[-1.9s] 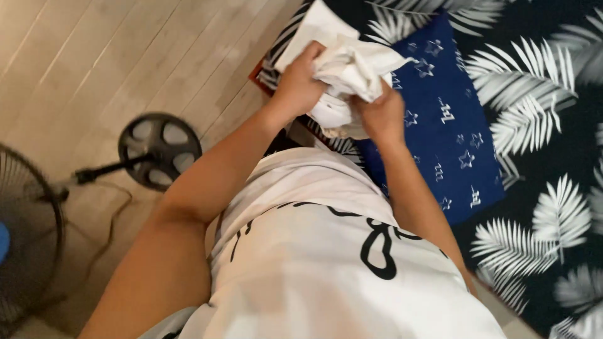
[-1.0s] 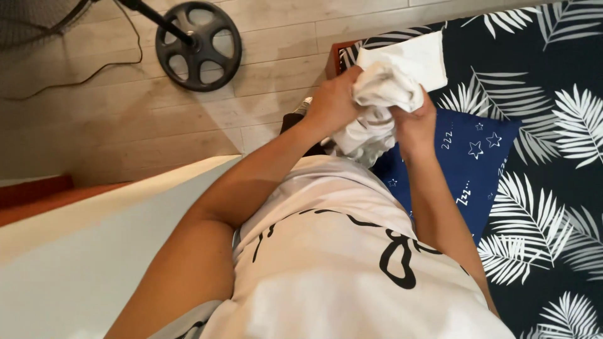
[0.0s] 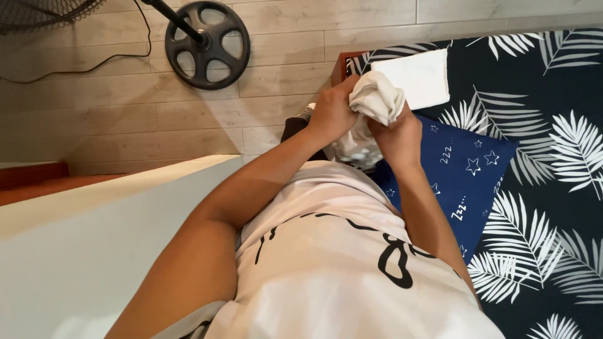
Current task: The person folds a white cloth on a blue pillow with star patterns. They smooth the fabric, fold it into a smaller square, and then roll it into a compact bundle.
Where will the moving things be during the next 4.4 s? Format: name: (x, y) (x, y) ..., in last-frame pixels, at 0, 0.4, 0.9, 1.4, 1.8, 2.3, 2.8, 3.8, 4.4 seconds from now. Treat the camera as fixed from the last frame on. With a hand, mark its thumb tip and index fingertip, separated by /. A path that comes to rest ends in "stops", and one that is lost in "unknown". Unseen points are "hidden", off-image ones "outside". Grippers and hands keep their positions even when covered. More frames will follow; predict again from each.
crumpled white pillowcase: (369, 111) (374, 102) (375, 98) (376, 99) (376, 113) (379, 106) (371, 103) stops
left hand: (363, 104)/(363, 87) (359, 92)/(363, 68) (370, 92)/(364, 76) (376, 101)/(370, 89) (378, 113)/(385, 105) (378, 109)/(379, 86) (367, 95)/(367, 80) (365, 105)/(365, 84) (360, 98)/(373, 90)
right hand: (365, 118)/(378, 94) (375, 106)/(383, 87) (383, 101)/(389, 82) (385, 97)/(396, 81) (386, 113)/(387, 91) (383, 109)/(388, 89) (374, 102)/(380, 89) (368, 111)/(378, 93) (376, 104)/(383, 85)

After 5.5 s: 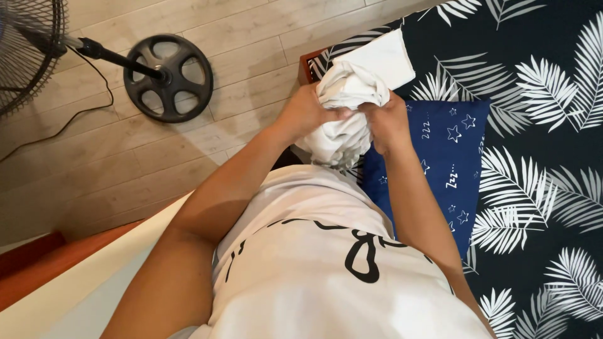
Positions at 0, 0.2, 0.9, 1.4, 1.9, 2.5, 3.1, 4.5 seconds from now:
crumpled white pillowcase: (344, 109) (339, 105) (340, 108) (338, 116) (335, 114) (332, 109) (354, 83) (421, 112)
left hand: (349, 114)/(346, 95) (337, 99)/(330, 78) (338, 105)/(335, 87) (331, 104)/(339, 87) (333, 102)/(338, 88) (331, 107)/(340, 94) (355, 136)/(366, 117) (391, 98)/(395, 103)
right hand: (357, 106)/(359, 88) (346, 110)/(351, 89) (350, 110)/(351, 86) (350, 112)/(345, 89) (333, 120)/(338, 94) (349, 108)/(373, 69) (365, 94)/(370, 77) (445, 126)/(457, 109)

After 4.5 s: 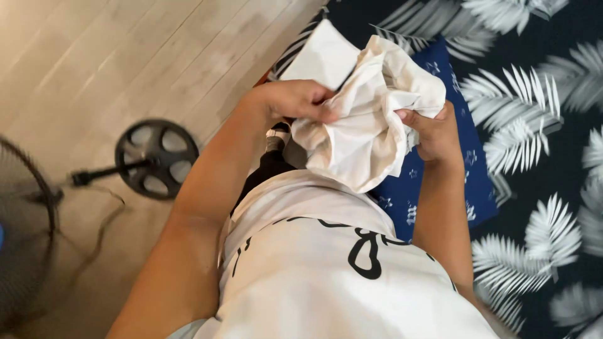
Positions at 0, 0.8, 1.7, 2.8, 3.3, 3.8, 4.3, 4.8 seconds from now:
crumpled white pillowcase: (369, 113) (394, 149) (430, 205) (439, 206) (442, 193) stops
left hand: (335, 120)/(344, 115) (382, 105)/(402, 102) (439, 202)/(452, 191) (409, 184)/(411, 173) (460, 140)/(453, 141) (458, 128)/(459, 133) (443, 151)/(451, 146) (445, 159)/(454, 150)
right hand: (396, 115)/(401, 92) (419, 174)/(424, 158) (449, 220)/(448, 208) (477, 240)/(473, 217) (472, 237)/(469, 218) (464, 243)/(461, 224) (464, 249)/(467, 228) (449, 243)/(463, 226)

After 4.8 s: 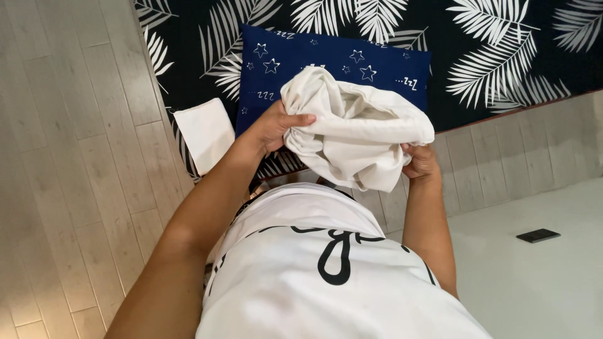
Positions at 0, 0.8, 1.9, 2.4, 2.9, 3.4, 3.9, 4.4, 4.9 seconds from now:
crumpled white pillowcase: (355, 129) (349, 142) (354, 126) (355, 125) (346, 130) (352, 119) (351, 120) (346, 133) (338, 134)
left hand: (313, 118)/(318, 98) (349, 132)/(352, 116) (333, 160)/(337, 135) (330, 160)/(336, 137) (342, 130)/(345, 117) (342, 140)/(343, 111) (336, 138)/(337, 119) (322, 156)/(334, 130) (341, 145)/(344, 123)
right hand: (401, 145)/(400, 119) (376, 148)/(379, 119) (356, 135)/(362, 112) (368, 134)/(373, 111) (345, 140)/(347, 124) (360, 131)/(363, 119) (358, 136)/(363, 119) (376, 127)/(365, 111) (353, 150)/(349, 121)

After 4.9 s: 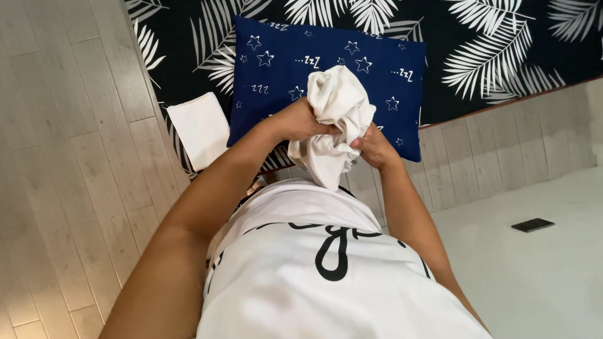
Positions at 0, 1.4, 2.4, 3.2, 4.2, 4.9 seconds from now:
crumpled white pillowcase: (334, 124) (341, 115) (331, 123) (336, 113) (337, 123) (324, 114)
left hand: (337, 135)/(340, 114) (334, 132)/(337, 109) (334, 124)/(339, 111) (329, 129)/(339, 111) (328, 151)/(331, 121) (256, 94)/(247, 85)
right hand: (350, 141)/(346, 112) (346, 124)/(352, 113) (337, 138)/(338, 121) (346, 127)/(351, 115) (346, 133)/(348, 118) (385, 127)/(376, 103)

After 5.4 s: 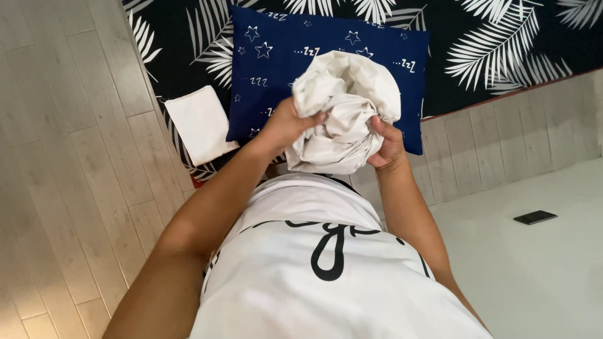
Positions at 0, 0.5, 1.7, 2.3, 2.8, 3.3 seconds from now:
crumpled white pillowcase: (344, 113) (333, 106) (327, 116) (324, 129) (357, 112) (367, 91)
left hand: (328, 117)/(321, 98) (305, 92)/(304, 76) (260, 98)/(251, 87) (271, 106)/(263, 91) (309, 52)/(312, 36) (364, 26)/(371, 13)
right hand: (373, 119)/(354, 100) (368, 132)/(348, 107) (395, 122)/(403, 111) (377, 141)/(392, 130) (398, 163)/(408, 167) (364, 143)/(361, 148)

